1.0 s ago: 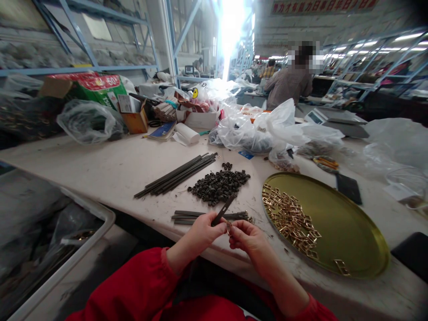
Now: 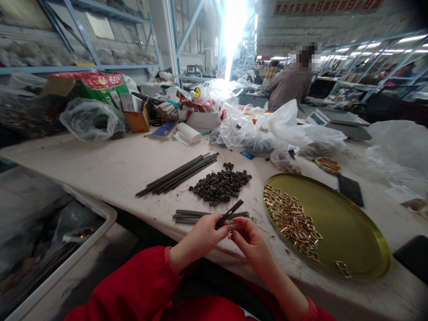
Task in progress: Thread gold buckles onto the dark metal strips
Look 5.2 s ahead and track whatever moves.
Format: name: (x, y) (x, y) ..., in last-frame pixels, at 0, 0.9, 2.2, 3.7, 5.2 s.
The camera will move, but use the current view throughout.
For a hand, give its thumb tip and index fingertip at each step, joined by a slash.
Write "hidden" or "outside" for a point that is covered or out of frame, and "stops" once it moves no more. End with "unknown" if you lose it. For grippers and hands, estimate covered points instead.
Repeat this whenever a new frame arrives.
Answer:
dark slotted strip: (223, 220) (225, 225) (228, 227) (227, 227) (227, 232)
gold buckle: (231, 230) (231, 229) (234, 229) (234, 231) (243, 226)
left hand: (228, 227)/(226, 231) (232, 230)/(227, 236) (229, 235)/(227, 239) (231, 236)/(230, 238) (223, 237)/(224, 248)
right hand: (231, 231)/(230, 226) (233, 235)/(232, 239) (237, 233)/(236, 237) (235, 236)/(234, 234) (245, 225)/(246, 219)

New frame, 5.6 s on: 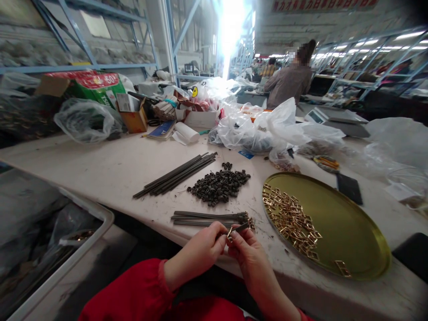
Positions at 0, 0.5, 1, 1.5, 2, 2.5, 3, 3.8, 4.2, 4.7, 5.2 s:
dark slotted strip: (227, 235) (225, 236) (220, 247) (223, 236) (224, 234) (224, 242) (221, 244) (227, 232) (229, 235) (228, 239) (230, 255)
gold buckle: (230, 235) (227, 239) (226, 256) (224, 239) (227, 237) (227, 243) (225, 243) (230, 234) (232, 236) (231, 239) (235, 252)
left hand: (226, 236)/(230, 242) (227, 238)/(222, 245) (222, 247)/(219, 251) (223, 237)/(222, 242) (225, 238)/(227, 240) (222, 248)/(224, 250) (224, 245)/(224, 249) (230, 234)/(228, 241) (232, 235)/(229, 244) (230, 240)/(229, 247) (238, 248)/(232, 261)
right hand: (232, 233)/(232, 229) (232, 239)/(229, 231) (231, 253)/(226, 254) (230, 239)/(228, 240) (231, 241)/(229, 238) (235, 246)/(230, 240) (232, 248)/(228, 243) (235, 235)/(232, 228) (236, 235)/(233, 233) (237, 238)/(235, 233) (240, 251)/(231, 245)

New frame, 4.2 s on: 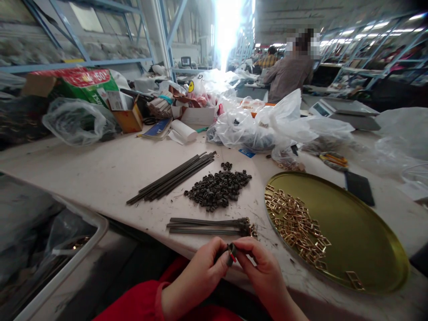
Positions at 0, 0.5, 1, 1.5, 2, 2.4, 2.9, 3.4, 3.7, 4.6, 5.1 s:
dark slotted strip: (227, 251) (227, 255) (228, 277) (230, 279) (230, 279) (225, 281) (227, 273) (212, 238) (212, 231) (221, 240) (224, 245)
gold buckle: (231, 252) (230, 256) (234, 274) (234, 271) (233, 271) (228, 272) (239, 274) (223, 237) (220, 230) hidden hidden
left hand: (231, 251)/(228, 261) (229, 258)/(228, 266) (238, 271)/(231, 285) (237, 275)/(231, 284) (235, 277)/(231, 285) (229, 272)/(224, 286) (235, 285)/(245, 269) (224, 237)/(222, 246) (219, 231)/(218, 240) (221, 244)/(225, 251) (224, 251)/(227, 259)
right hand: (236, 251)/(232, 249) (237, 254)/(234, 249) (241, 271)/(230, 266) (242, 273)/(235, 268) (245, 279)/(238, 278) (238, 286)/(230, 282) (237, 275)/(239, 259) (238, 203)/(237, 200) (237, 199)/(234, 200) (231, 245)/(229, 243) (228, 251)/(228, 253)

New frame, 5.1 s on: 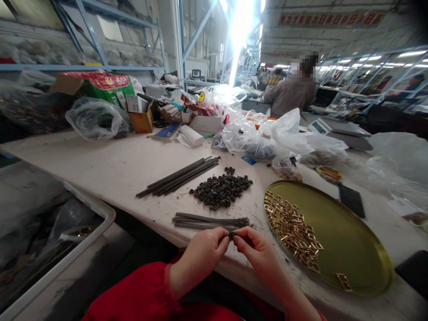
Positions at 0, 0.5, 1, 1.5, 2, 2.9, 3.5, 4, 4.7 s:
dark slotted strip: (228, 235) (219, 237) (224, 252) (225, 265) (225, 260) (230, 270) (225, 261) (227, 265) (234, 254)
gold buckle: hidden hidden hidden (239, 264) (245, 261) (247, 267) (248, 260) (244, 264) hidden
small dark loop: (232, 235) (224, 233) (230, 251) (231, 263) (235, 259) (233, 269) (230, 261) (231, 266) hidden
left hand: (228, 239)/(230, 247) (229, 238)/(231, 227) (224, 260)/(231, 225) (227, 274)/(234, 235) (229, 269)/(237, 242) (230, 280)/(228, 273) (227, 265)/(231, 265) (228, 268)/(234, 251) (235, 250)/(234, 259)
right hand: (232, 238)/(231, 242) (232, 245)/(224, 235) (236, 248)/(226, 241) (234, 270)/(227, 260) (230, 263)/(236, 260) (236, 259)/(235, 269) (237, 253)/(235, 261) (234, 259)/(232, 268) (242, 251)/(232, 243)

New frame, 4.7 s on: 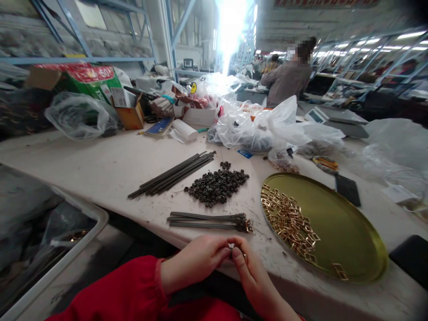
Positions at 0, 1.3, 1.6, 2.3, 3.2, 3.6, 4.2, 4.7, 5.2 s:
bundle of dark strips with gold buckles: (209, 221) (118, 168) (122, 166) stops
pile of small dark loops: (217, 185) (217, 185) (217, 185) (216, 199) (225, 196) (227, 193) stops
dark slotted strip: hidden hidden hidden hidden hidden hidden (186, 165) (198, 270) outside
left hand: (230, 251)/(229, 259) (134, 158)/(131, 154) (160, 152)/(158, 145) (240, 173)/(243, 173) (218, 173)/(214, 169) (197, 160)/(197, 157) (196, 163)/(196, 165) (221, 264)/(220, 261) outside/(260, 318)

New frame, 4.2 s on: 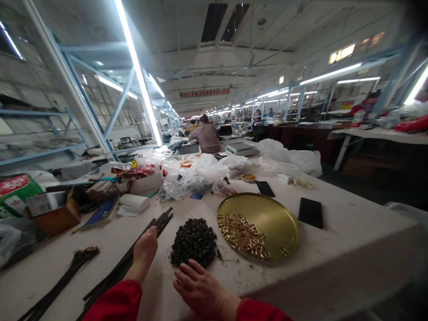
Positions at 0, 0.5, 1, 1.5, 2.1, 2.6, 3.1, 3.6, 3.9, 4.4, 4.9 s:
dark slotted strip: (144, 241) outside outside outside (193, 320) (214, 313) (220, 300) (222, 303) (224, 293) (214, 279) (221, 286)
small dark loop: hidden hidden hidden (216, 258) (216, 267) (225, 282) (229, 284) (225, 301) (220, 293) (211, 282) hidden
left hand: (154, 233)/(155, 235) (193, 319)/(195, 320) outside (200, 310)/(208, 297) (198, 299)/(207, 293) (218, 317)/(223, 303) (218, 304)/(220, 313) (222, 308)/outside (222, 299)/(221, 317) (216, 280)/(216, 287) (222, 287)/(221, 299)
right hand: (182, 302)/(173, 287) outside (286, 252)/(281, 249) (219, 259)/(214, 258) (216, 268)/(218, 268) (225, 279)/(222, 276) (230, 283)/(226, 281) (225, 304)/(223, 301) (224, 291)/(224, 291) (239, 234)/(238, 234) (241, 239)/(237, 239)

